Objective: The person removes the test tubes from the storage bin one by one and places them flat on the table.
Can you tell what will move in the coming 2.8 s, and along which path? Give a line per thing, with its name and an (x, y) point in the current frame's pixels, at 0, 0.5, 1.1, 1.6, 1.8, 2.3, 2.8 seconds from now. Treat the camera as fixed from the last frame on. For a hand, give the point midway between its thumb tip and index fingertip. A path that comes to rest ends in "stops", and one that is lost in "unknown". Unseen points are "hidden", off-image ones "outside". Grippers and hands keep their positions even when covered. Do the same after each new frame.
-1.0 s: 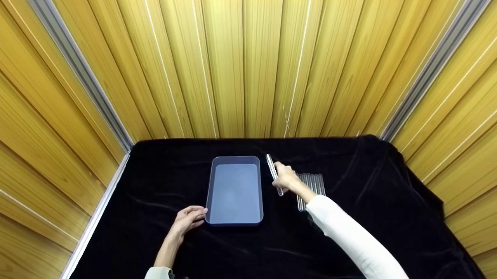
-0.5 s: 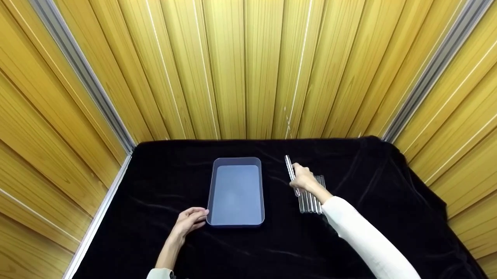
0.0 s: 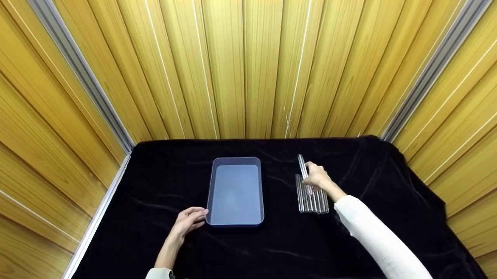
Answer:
clear glass test tube: (305, 174) (321, 178) (332, 190) (330, 193) stops
right hand: (310, 177) (327, 180) (338, 193) (335, 198) (336, 198) (336, 197) (343, 188)

